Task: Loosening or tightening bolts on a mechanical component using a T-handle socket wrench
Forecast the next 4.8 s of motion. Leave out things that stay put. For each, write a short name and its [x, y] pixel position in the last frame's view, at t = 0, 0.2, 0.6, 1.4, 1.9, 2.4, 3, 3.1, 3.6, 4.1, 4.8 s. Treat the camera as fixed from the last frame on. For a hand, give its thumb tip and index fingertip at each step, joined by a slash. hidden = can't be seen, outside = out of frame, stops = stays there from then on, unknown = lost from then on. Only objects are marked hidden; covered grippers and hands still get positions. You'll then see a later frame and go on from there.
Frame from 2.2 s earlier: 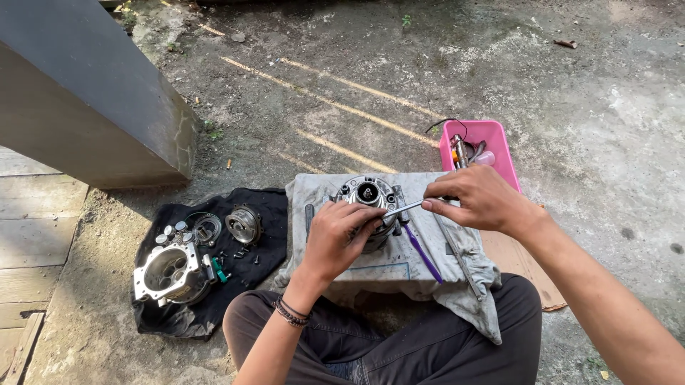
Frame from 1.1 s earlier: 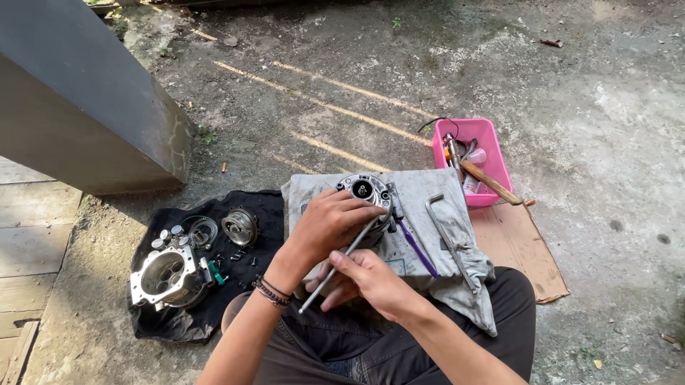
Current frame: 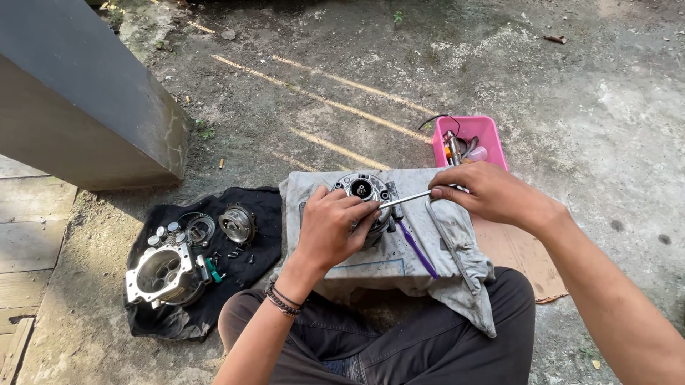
long silver L-shaped hex wrench: [413, 197] [412, 194] [406, 187] [415, 213] [334, 261] [402, 264] [416, 202] [414, 199] [409, 193] [400, 184] [352, 273]
left hand: [375, 210]/[378, 208] [374, 211]/[378, 209] [375, 211]/[376, 211] [371, 217]/[374, 214] [368, 218]/[373, 219] [369, 207]/[377, 207] [373, 210]/[376, 209] [373, 210]/[375, 208] [373, 214]/[375, 212] [374, 216]/[377, 214] [356, 230]/[375, 216]
right hand: [439, 193]/[426, 189] [434, 186]/[423, 184] [424, 178]/[419, 179] [438, 217]/[443, 232] [324, 273]/[318, 277] [409, 272]/[394, 267] [437, 200]/[430, 202] [437, 199]/[429, 200] [429, 189]/[422, 189] [411, 177]/[408, 177] [344, 291]/[338, 298]

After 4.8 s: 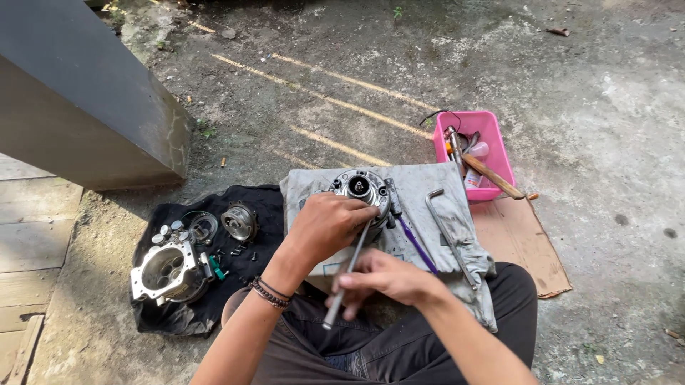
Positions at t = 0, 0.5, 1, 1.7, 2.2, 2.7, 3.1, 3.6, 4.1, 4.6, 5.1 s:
long silver L-shaped hex wrench: [351, 266] [343, 265] [418, 231] [409, 190] [393, 174] [407, 263] [332, 261] [420, 227] [414, 193] [408, 185] [408, 189]
left hand: [355, 224]/[374, 210] [359, 216]/[375, 205] [370, 207]/[373, 209] [371, 210]/[373, 209] [372, 211]/[374, 209] [365, 217]/[373, 216] [360, 220]/[376, 210] [364, 213]/[378, 203] [370, 210]/[374, 209] [372, 212]/[374, 209] [374, 216]/[374, 216]
right hand: [343, 284]/[337, 291] [334, 280]/[327, 288] [440, 244]/[433, 237] [429, 185]/[427, 186] [401, 163]/[397, 163] [412, 279]/[414, 292] [321, 272]/[315, 275] [443, 239]/[434, 231] [438, 193]/[431, 192] [427, 179]/[421, 181] [424, 180]/[418, 184]

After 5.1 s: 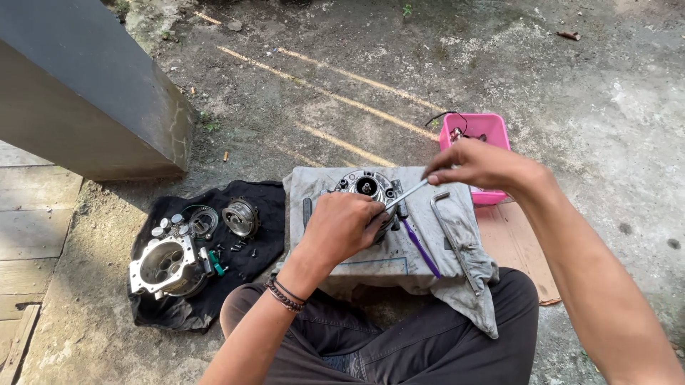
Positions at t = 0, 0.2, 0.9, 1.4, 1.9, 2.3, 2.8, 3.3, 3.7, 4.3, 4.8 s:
long silver L-shaped hex wrench: [413, 189] [421, 229] [354, 270] [426, 209] [423, 206] [417, 190] [412, 186] [366, 273] [346, 264] [426, 208] [417, 195]
left hand: [379, 216]/[378, 216] [371, 220]/[370, 223] [363, 218]/[382, 204] [377, 210]/[380, 205] [381, 212]/[386, 204] [376, 211]/[376, 213] [378, 212]/[379, 213] [364, 224]/[386, 210] [365, 218]/[386, 208] [375, 214]/[383, 205] [381, 218]/[374, 218]
right hand: [430, 181]/[423, 185] [445, 240]/[435, 251] [342, 293]/[338, 302] [459, 219]/[453, 217] [458, 207]/[448, 202] [442, 182]/[428, 181] [433, 178]/[424, 178] [358, 298]/[356, 310] [329, 285]/[321, 294] [460, 215]/[451, 213] [447, 186]/[439, 184]

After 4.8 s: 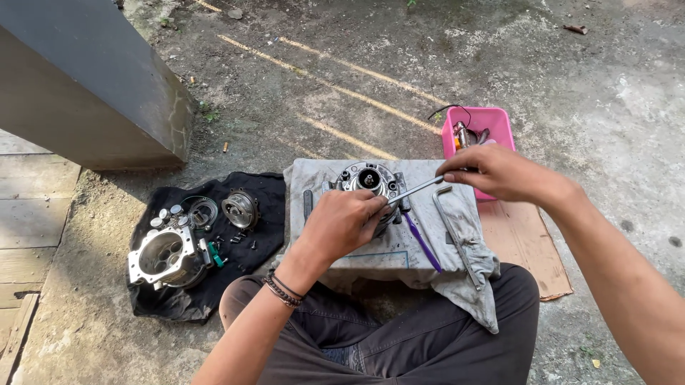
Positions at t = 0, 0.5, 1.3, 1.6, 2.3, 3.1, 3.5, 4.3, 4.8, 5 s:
long silver L-shaped hex wrench: [420, 187] [406, 174] [353, 269] [335, 256] [428, 202] [410, 175] [419, 234] [348, 257] [419, 239] [426, 210]
left hand: [382, 210]/[376, 210] [380, 206]/[379, 205] [367, 220]/[388, 211] [367, 218]/[389, 208] [377, 207]/[384, 197] [379, 210]/[382, 206] [377, 214]/[381, 206] [368, 214]/[386, 208] [371, 204]/[383, 197] [373, 208]/[383, 201]
right hand: [450, 179]/[441, 176] [427, 162]/[418, 162] [338, 285]/[331, 308] [315, 272]/[302, 283] [461, 208]/[456, 202] [430, 165]/[428, 165] [446, 265]/[461, 277] [327, 282]/[318, 290] [441, 264]/[432, 264] [463, 218]/[459, 210]

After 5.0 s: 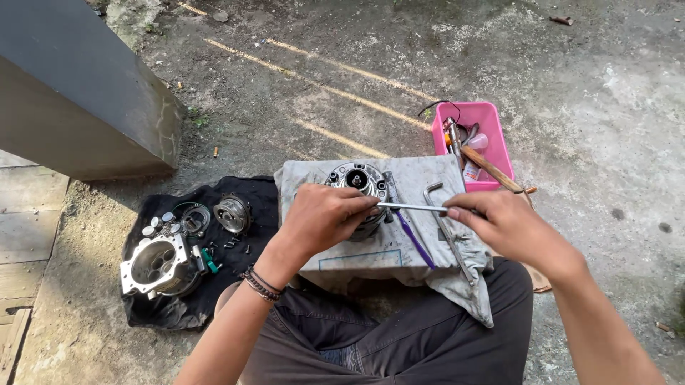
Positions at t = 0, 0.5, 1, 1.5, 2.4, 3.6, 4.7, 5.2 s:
long silver L-shaped hex wrench: [417, 207] [412, 190] [397, 171] [406, 235] [404, 243] [401, 182] [320, 256] [414, 226]
left hand: [363, 209]/[374, 201] [370, 206]/[372, 202] [369, 208]/[372, 205] [362, 212]/[367, 212] [361, 209]/[363, 201] [367, 212]/[368, 210] [352, 217]/[374, 206] [365, 211]/[374, 201]
right hand: [455, 215]/[451, 207] [444, 185]/[440, 183] [414, 156]/[410, 155] [432, 262]/[436, 278] [422, 269]/[409, 261] [427, 169]/[418, 171] [306, 271]/[297, 272] [445, 244]/[436, 233]

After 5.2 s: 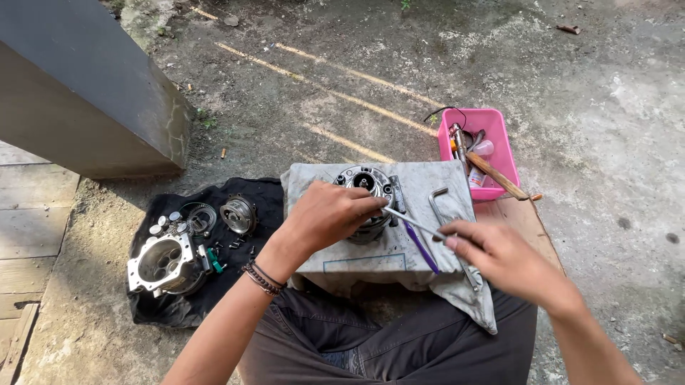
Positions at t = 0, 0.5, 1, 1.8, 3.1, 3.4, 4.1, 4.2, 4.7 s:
long silver L-shaped hex wrench: [421, 226] [415, 191] [406, 183] [342, 261] [412, 193] [407, 186] [373, 270] [342, 262] [372, 269]
left hand: [373, 210]/[381, 201] [372, 205]/[377, 203] [372, 213]/[377, 210] [359, 217]/[375, 208] [371, 210]/[373, 207] [373, 213]/[374, 211] [360, 217]/[371, 211] [355, 214]/[376, 210] [363, 212]/[380, 201]
right hand: [452, 244]/[442, 233] [443, 189]/[436, 190] [429, 172]/[417, 174] [331, 281]/[324, 287] [441, 190]/[430, 190] [431, 177]/[423, 179] [370, 294]/[368, 307] [328, 282]/[324, 286] [366, 292]/[359, 286]

